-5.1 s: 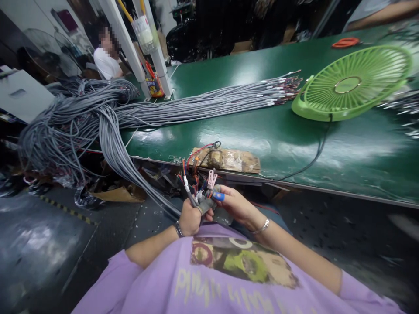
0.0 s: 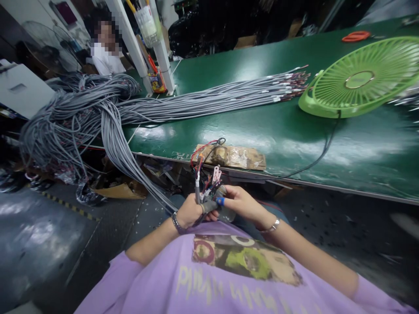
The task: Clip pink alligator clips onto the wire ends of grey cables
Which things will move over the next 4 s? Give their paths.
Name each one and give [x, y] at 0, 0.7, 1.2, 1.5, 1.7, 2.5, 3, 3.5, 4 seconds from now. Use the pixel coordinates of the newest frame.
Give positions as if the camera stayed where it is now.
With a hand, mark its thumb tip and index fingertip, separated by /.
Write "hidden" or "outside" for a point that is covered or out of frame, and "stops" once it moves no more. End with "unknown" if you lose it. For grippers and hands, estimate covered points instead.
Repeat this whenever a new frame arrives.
bundle of grey cables: [199, 194] [200, 191] [195, 195] [193, 195] [194, 195] [193, 195] [193, 195] [193, 191] [198, 186]
left hand: [222, 203]/[216, 211] [223, 194]/[218, 200] [213, 192]/[209, 200] [208, 190]/[207, 198] [211, 192]/[208, 202] [209, 192]/[207, 202] [209, 192]/[207, 199] [212, 191]/[209, 197] [219, 187]/[213, 193]
right hand: [214, 201]/[218, 203] [218, 192]/[222, 194] [212, 193]/[218, 197] [213, 192]/[215, 193] [211, 192]/[215, 195] [211, 190]/[215, 194] [209, 192]/[214, 195] [217, 173]/[213, 184] [220, 166]/[207, 177]

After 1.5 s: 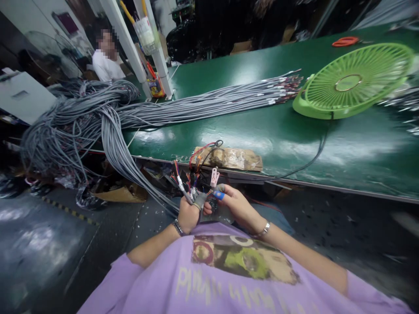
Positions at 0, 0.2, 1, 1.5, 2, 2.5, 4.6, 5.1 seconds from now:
bundle of grey cables: [192, 197] [193, 197] [192, 197] [192, 197] [193, 193] [197, 188] [195, 195] [197, 193]
left hand: [207, 191]/[206, 200] [210, 193]/[208, 204] [208, 193]/[206, 203] [208, 194]/[206, 201] [211, 193]/[208, 198] [217, 189]/[212, 194] [213, 194]/[210, 200] [216, 189]/[212, 197]
right hand: [212, 193]/[214, 195] [209, 194]/[214, 197] [209, 192]/[214, 196] [207, 193]/[213, 197] [216, 175]/[212, 186] [218, 168]/[205, 178] [214, 174]/[212, 182] unknown

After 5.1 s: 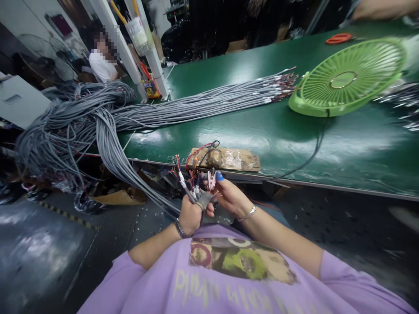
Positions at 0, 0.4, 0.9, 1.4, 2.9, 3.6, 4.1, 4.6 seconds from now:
bundle of grey cables: [194, 195] [194, 195] [197, 201] [196, 199] [188, 201] [189, 197] [194, 193] [194, 194]
left hand: [213, 191]/[209, 199] [213, 192]/[209, 200] [222, 206]/[214, 213] [216, 199]/[211, 208] [206, 197]/[199, 205] [208, 197]/[203, 201] [213, 194]/[208, 198] [214, 196]/[209, 201]

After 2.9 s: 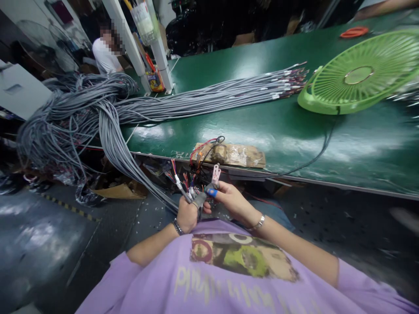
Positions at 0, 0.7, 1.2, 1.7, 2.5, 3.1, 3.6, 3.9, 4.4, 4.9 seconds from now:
bundle of grey cables: [191, 195] [192, 192] [197, 187] [197, 189] [198, 191] [195, 194] [197, 192] [197, 191] [197, 193] [196, 196]
left hand: [209, 192]/[202, 200] [212, 192]/[206, 196] [217, 189]/[211, 193] [218, 191]/[212, 196] [218, 187]/[213, 194] [214, 190]/[210, 197] [217, 186]/[211, 193] [217, 186]/[211, 193] [217, 187]/[212, 195] [216, 193]/[212, 202]
right hand: [206, 190]/[208, 192] [217, 173]/[213, 183] unknown

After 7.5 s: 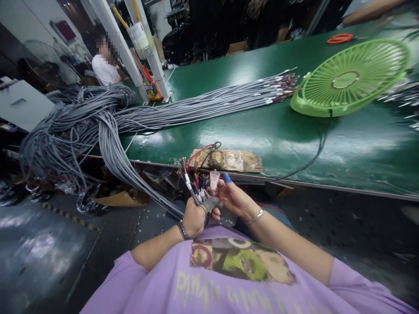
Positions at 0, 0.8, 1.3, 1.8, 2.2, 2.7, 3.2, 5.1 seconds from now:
left hand: [219, 196]/[214, 201] [215, 200]/[214, 207] [218, 192]/[216, 199] [218, 196]/[214, 202] [214, 196]/[211, 204] [209, 198]/[207, 205] [212, 201]/[207, 206] [215, 191]/[213, 199]
right hand: [223, 175]/[211, 190] [213, 193]/[217, 197] unknown

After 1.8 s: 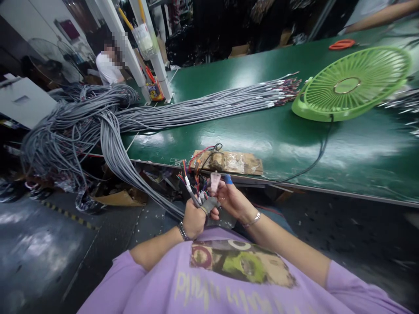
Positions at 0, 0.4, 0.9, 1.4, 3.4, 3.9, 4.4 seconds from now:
left hand: [219, 197]/[214, 203] [214, 197]/[211, 205] [209, 199]/[207, 206] [212, 202]/[207, 206] [215, 192]/[214, 200] [216, 192]/[214, 199] [217, 197]/[213, 205]

